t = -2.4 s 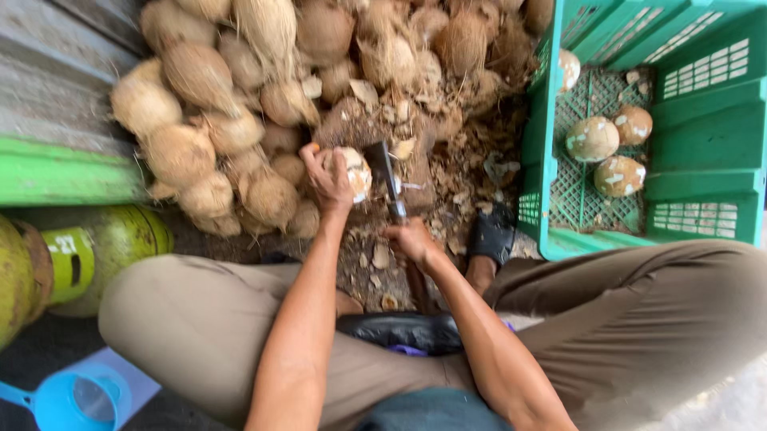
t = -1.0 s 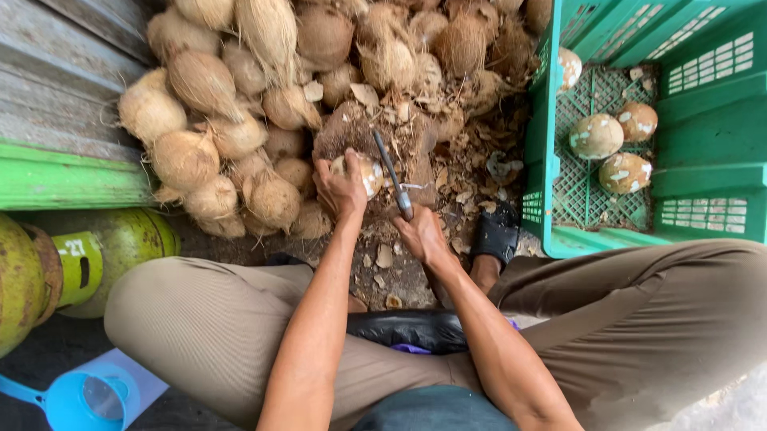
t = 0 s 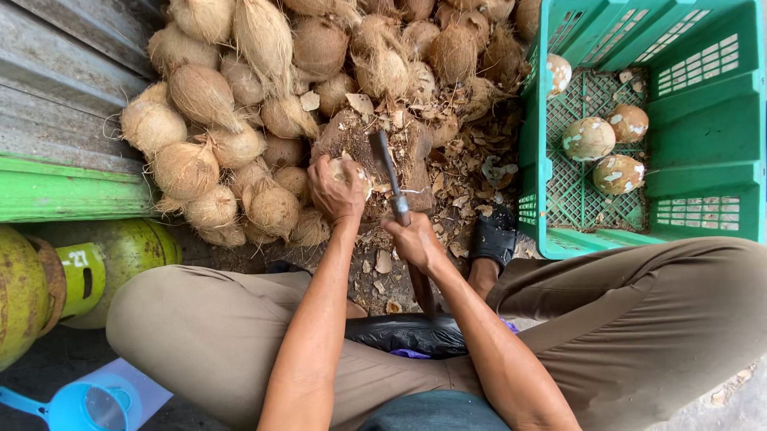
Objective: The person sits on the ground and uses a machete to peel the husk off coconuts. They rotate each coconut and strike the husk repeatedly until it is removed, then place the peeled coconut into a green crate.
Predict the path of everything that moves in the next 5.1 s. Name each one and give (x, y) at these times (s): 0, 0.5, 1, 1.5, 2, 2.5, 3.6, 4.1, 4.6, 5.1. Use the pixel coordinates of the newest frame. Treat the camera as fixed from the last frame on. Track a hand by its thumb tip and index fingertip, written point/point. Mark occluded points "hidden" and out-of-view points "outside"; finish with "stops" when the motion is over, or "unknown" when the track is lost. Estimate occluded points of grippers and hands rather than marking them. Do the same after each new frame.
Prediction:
left hand: (345, 157)/(330, 159) (339, 157)/(326, 155) (341, 157)/(328, 159) (338, 158)/(328, 163) (337, 164)/(328, 166) (341, 159)/(325, 160) (356, 165)/(334, 169) stops
right hand: (386, 220)/(396, 235) (387, 218)/(387, 227) (391, 218)/(395, 232) (397, 218)/(399, 228) (382, 228)/(393, 235) (384, 224)/(388, 233) (393, 215)/(400, 217) (383, 220)/(395, 234) (384, 205)/(393, 221) (384, 221)/(397, 235)

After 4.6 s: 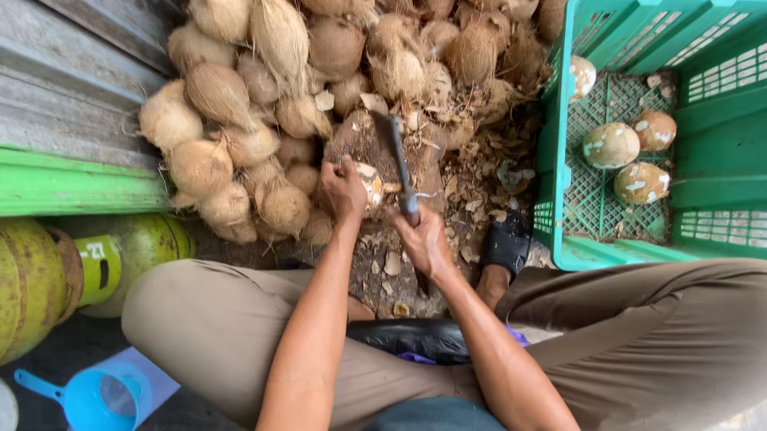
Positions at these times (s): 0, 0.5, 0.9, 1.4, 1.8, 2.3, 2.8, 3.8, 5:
left hand: (345, 153)/(345, 170) (346, 159)/(345, 175) (346, 152)/(346, 170) (379, 179)/(334, 159) (352, 157)/(332, 164) (339, 161)/(342, 167) (342, 163)/(344, 169) (333, 157)/(342, 173) (336, 167)/(345, 178)
right hand: (392, 209)/(401, 225) (391, 224)/(404, 239) (392, 224)/(399, 234) (403, 212)/(406, 216) (398, 224)/(411, 233) (388, 215)/(401, 231) (386, 225)/(392, 235) (392, 221)/(395, 224) (397, 218)/(402, 232)

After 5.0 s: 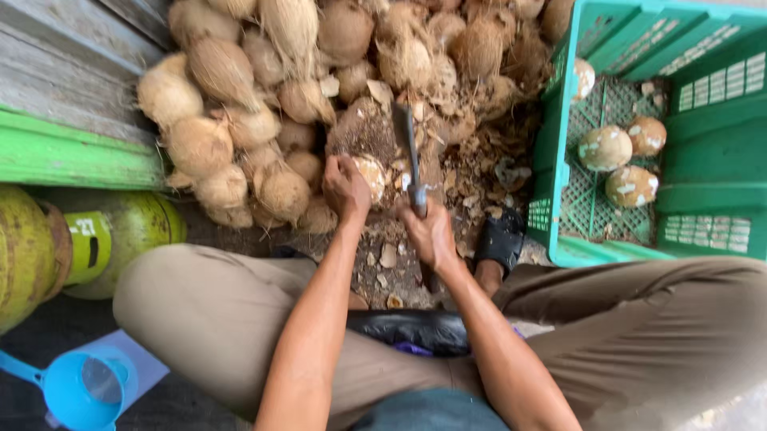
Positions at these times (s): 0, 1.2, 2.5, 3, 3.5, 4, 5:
machete with wooden handle: (417, 195) (406, 201) (399, 211) (406, 198) (396, 203) (399, 199) (410, 197)
left hand: (343, 157)/(350, 168) (342, 165)/(350, 175) (340, 158)/(347, 165) (338, 162)/(338, 158) (343, 160)/(338, 154) (344, 159)/(335, 151) (345, 148)/(340, 164)
right hand: (402, 209)/(406, 223) (392, 214)/(393, 225) (388, 221)/(388, 228) (390, 212)/(398, 223) (384, 211)/(389, 225) (386, 211)/(394, 225) (395, 212)/(409, 226)

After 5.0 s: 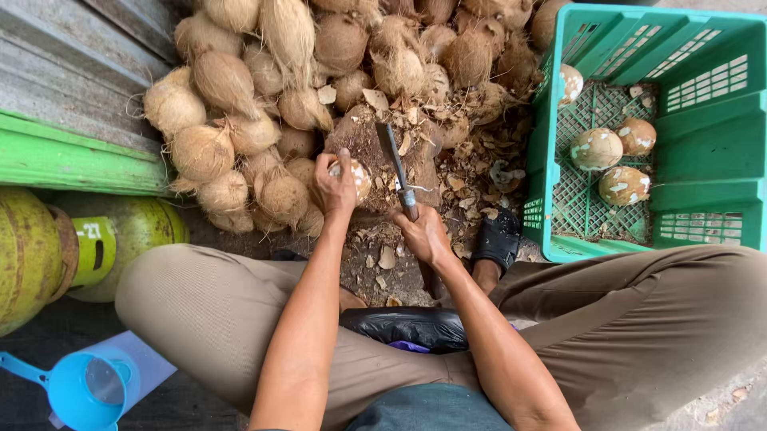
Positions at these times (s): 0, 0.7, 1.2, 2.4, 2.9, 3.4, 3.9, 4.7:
partly shelled coconut: (348, 181) (352, 181) (350, 181) (350, 183) (355, 184) (358, 176) (362, 167) (360, 166)
machete with wooden handle: (407, 199) (395, 206) (393, 203) (395, 208) (394, 209) (407, 195) stops
left hand: (344, 152)/(339, 168) (338, 156)/(333, 160) (336, 157)/(331, 162) (348, 154)/(336, 170) (352, 154)/(335, 162) (362, 163)/(347, 154) (382, 172)/(339, 143) (366, 162)/(333, 151)
right hand: (393, 213)/(407, 228) (388, 216)/(388, 228) (383, 213)/(393, 228) (384, 217)/(395, 232) (383, 217)/(392, 230) (390, 204)/(402, 217) (387, 203)/(394, 216) (389, 204)/(392, 213)

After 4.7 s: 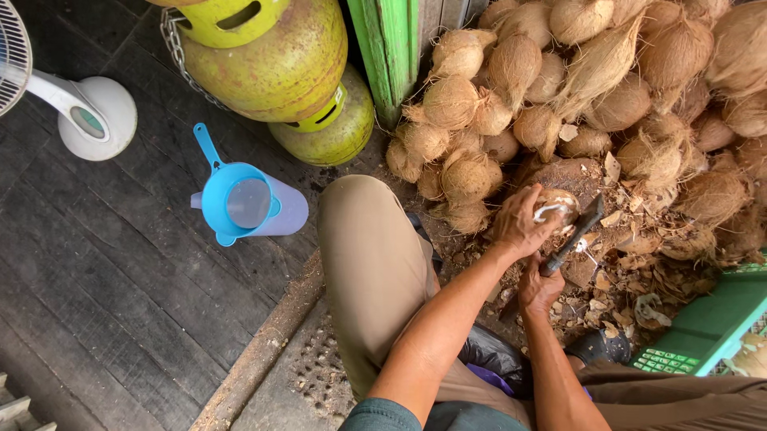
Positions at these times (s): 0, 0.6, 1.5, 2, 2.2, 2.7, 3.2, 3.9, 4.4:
partly shelled coconut: (551, 212) (566, 201) (558, 214) (559, 210) (551, 211) (484, 214) (517, 220) (529, 209) (484, 36)
machete with wooden handle: (552, 263) (565, 267) (561, 266) (565, 262) (566, 260) (513, 257) (536, 267) (567, 276) (566, 267)
left hand: (564, 214)/(537, 181) (595, 202)/(580, 188) (574, 221)/(547, 179) (568, 220)/(550, 180) (559, 216)/(540, 178) (504, 202)/(484, 202) (534, 188)/(516, 195) (553, 202)/(522, 195) (548, 99)/(487, 73)
right hand: (534, 256)/(529, 265) (543, 253)/(539, 267) (543, 256)/(538, 271) (547, 255)/(546, 273) (547, 256)/(552, 280) (498, 259)/(501, 272) (520, 259)/(525, 278) (543, 275)/(539, 294) (544, 270)/(543, 282)

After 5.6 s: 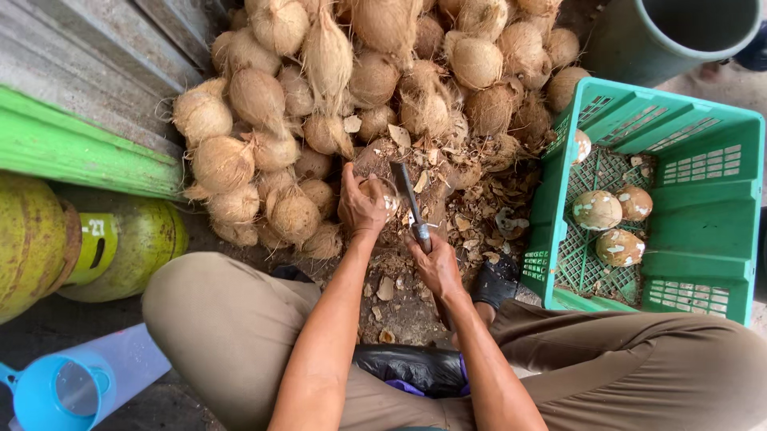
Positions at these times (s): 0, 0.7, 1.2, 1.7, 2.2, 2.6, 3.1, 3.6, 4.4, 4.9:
machete with wooden handle: (421, 232) (434, 215) (425, 220) (425, 213) (420, 218) (427, 221) (426, 221) (424, 218) stops
left hand: (371, 175)/(347, 161) (373, 170)/(357, 158) (367, 171)/(351, 159) (368, 171)/(349, 159) (371, 175)/(352, 165) (400, 189)/(355, 159) (357, 171)/(347, 162) (363, 167)/(347, 153) stops
right hand: (408, 239)/(414, 252) (416, 221)/(422, 239) (413, 224)/(413, 234) (414, 226)/(417, 237) (410, 234)/(414, 246) (412, 232)/(423, 246) (413, 228)/(423, 245) (412, 230)/(418, 240) (411, 222)/(418, 240) (407, 233)/(411, 246)

